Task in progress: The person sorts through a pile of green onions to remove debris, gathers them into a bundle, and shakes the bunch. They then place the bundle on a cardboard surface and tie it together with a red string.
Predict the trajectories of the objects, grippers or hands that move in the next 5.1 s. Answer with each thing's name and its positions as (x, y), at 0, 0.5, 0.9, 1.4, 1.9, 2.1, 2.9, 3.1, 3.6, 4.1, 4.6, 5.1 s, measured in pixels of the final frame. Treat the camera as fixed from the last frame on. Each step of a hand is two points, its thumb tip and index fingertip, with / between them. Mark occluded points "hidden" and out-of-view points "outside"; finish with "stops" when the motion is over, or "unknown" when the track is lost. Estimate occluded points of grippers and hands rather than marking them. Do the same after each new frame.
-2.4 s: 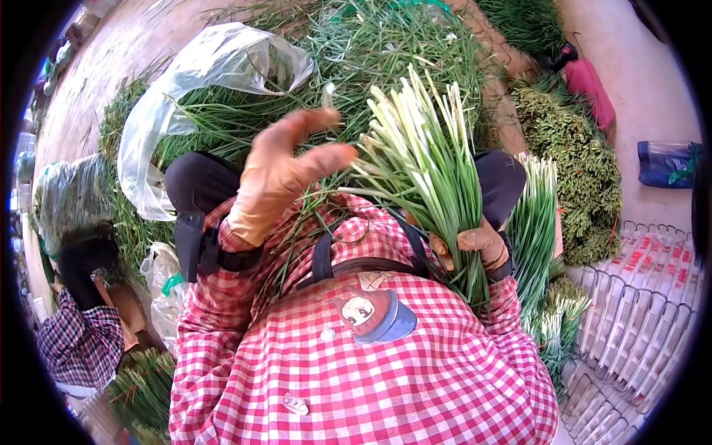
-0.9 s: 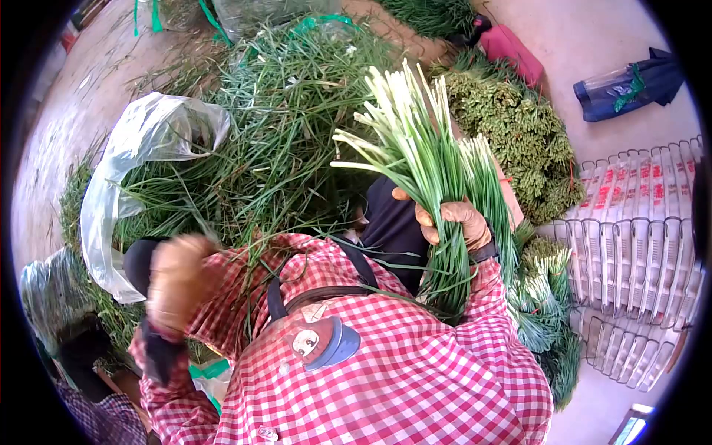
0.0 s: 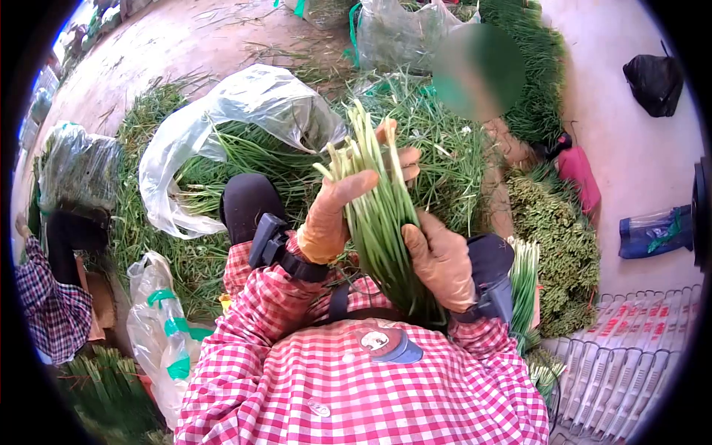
bunch of green onions: (380, 217) (413, 206) (416, 248) (407, 250) (400, 229) (363, 186) (407, 135) (450, 142) (544, 200) (566, 322) (524, 297) (525, 296)
left hand: (376, 163)/(394, 128) (427, 167)/(440, 147) (417, 167)/(429, 164) (420, 177)/(428, 157) (410, 147)/(413, 135) (325, 76)/(345, 58) (456, 84)/(473, 57) (521, 240)/(549, 220) (636, 171)/(631, 191) (517, 138)/(523, 147) (554, 223)/(550, 225) (537, 287)/(537, 279)
right hand: (405, 231)/(405, 212) (424, 58)/(380, 38) (365, 162)/(366, 148) (491, 100)/(476, 103) (382, 229)/(370, 216) (392, 232)/(387, 214) (432, 161)/(485, 86) (425, 190)/(464, 106) (510, 187)/(571, 165) (556, 326)/(565, 321) (506, 286)/(540, 284) (518, 297)/(530, 297)

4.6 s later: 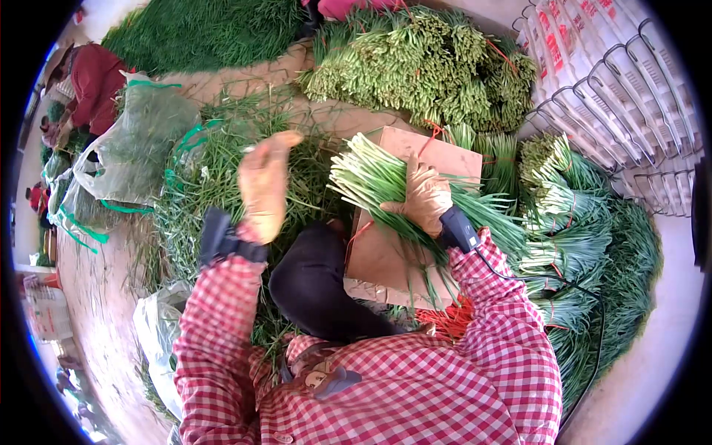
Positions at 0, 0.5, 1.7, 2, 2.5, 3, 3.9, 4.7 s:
bunch of green onions: (414, 195) (415, 192) (403, 200) (403, 200) (403, 200) (404, 201) (416, 218) (415, 218)
red string: (360, 231) (360, 231) (424, 131) (424, 139) (425, 146) (388, 214) (399, 177) (401, 177)
left hand: (287, 147)/(296, 146) (421, 160)/(412, 148) (290, 169)/(296, 158) (329, 229)/(342, 226) (356, 234)/(370, 233) (394, 214)/(398, 225) (403, 186)/(400, 201) (403, 186)/(399, 201)
right hand: (384, 211)/(420, 151) (404, 209)/(426, 180) (420, 129)/(419, 133) (422, 128)/(422, 130) (428, 126)/(426, 128) (406, 144)/(408, 148) (400, 175)/(401, 170) (404, 180)/(405, 172)

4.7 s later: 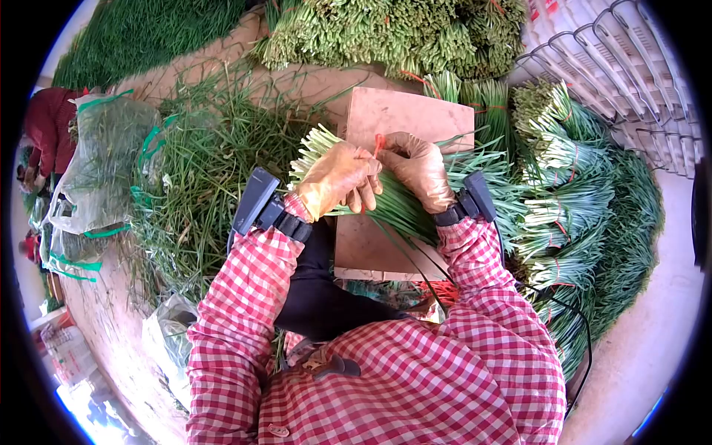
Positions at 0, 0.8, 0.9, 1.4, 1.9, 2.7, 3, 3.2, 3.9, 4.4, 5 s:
bunch of green onions: (400, 195) (396, 194) (403, 196) (417, 183) (431, 173) (426, 148) (503, 100) (452, 94) (492, 112) (429, 156) (432, 156)
red string: (378, 145) (374, 161) (376, 175) (380, 200) (375, 185) (381, 187) (398, 182) (398, 181) (398, 178) (399, 176) (403, 185)
left hand: (379, 165)/(376, 184) (381, 168)/(372, 158) (385, 192)/(375, 135) (365, 229)/(352, 162) (369, 177)/(370, 158) (358, 148)/(375, 150) (356, 113)/(388, 109) (377, 154)/(358, 131) (385, 146)/(376, 131) (375, 162)/(373, 167) (382, 170)/(369, 175)
right hand: (381, 153)/(381, 143) (384, 153)/(379, 156) (390, 151)/(384, 154) (402, 227)/(400, 226) (373, 195)/(376, 184) (363, 221)/(374, 191) (417, 193)/(412, 162) (407, 213)/(405, 177) (445, 197)/(406, 189) (427, 223)/(408, 233) (415, 236)/(411, 245)

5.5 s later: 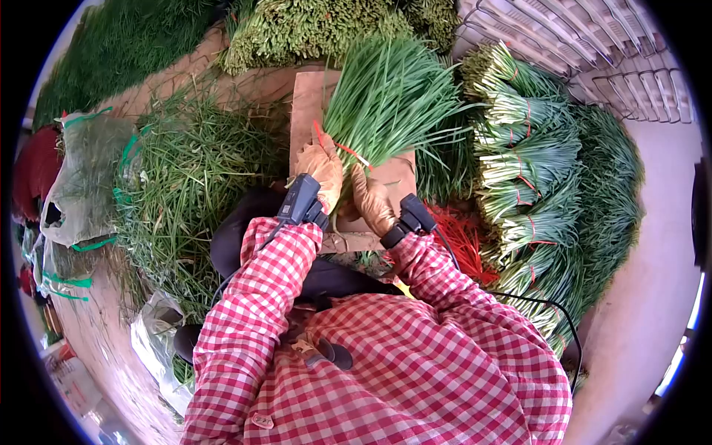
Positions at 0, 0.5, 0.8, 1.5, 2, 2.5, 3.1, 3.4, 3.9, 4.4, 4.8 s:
red string: (347, 150) (344, 146) (344, 146) (348, 149) (345, 147) (346, 147) (339, 141) (331, 140) (332, 143) (331, 144) (280, 121)
left hand: (324, 136)/(318, 151) (318, 130)/(317, 126) (314, 130)/(318, 133) (319, 133)/(322, 130) (315, 130)/(311, 124) (313, 127)/(315, 127) (313, 116)/(330, 113) (302, 108)/(322, 103) (306, 111)/(330, 106) (306, 111)/(330, 105) (294, 105)/(314, 90)
right hand: (356, 166)/(352, 191) (374, 165)/(366, 182) (332, 224)/(332, 228) (349, 191)/(347, 203) (374, 190)/(370, 203) (330, 210)/(331, 219) (328, 188)/(334, 186) (331, 192)/(347, 190) (315, 176)/(316, 193) (294, 199)/(297, 208) (303, 134)/(302, 120)

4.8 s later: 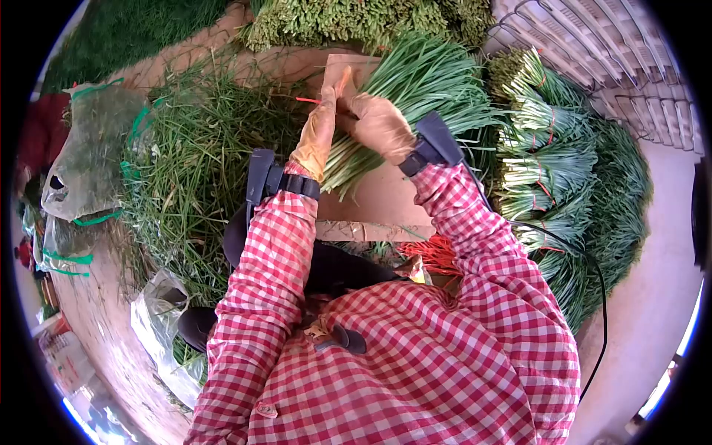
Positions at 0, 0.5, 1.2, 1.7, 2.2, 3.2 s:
bunch of green onions: (403, 117) (399, 106) (395, 116) (388, 113) (394, 115) (402, 129)
red string: (314, 101) (396, 76) (364, 119) (361, 129) (364, 126) (358, 159)
left hand: (332, 86)/(351, 73) (236, 48)/(273, 35) (310, 146)/(327, 87) (340, 126)/(337, 92) (350, 159)/(337, 91) (338, 188)/(319, 136)
right hand: (337, 117)/(336, 103) (401, 87)/(384, 102) (391, 95)/(375, 110) (371, 107)/(358, 125) (375, 98)/(364, 116) (401, 242)/(404, 210)

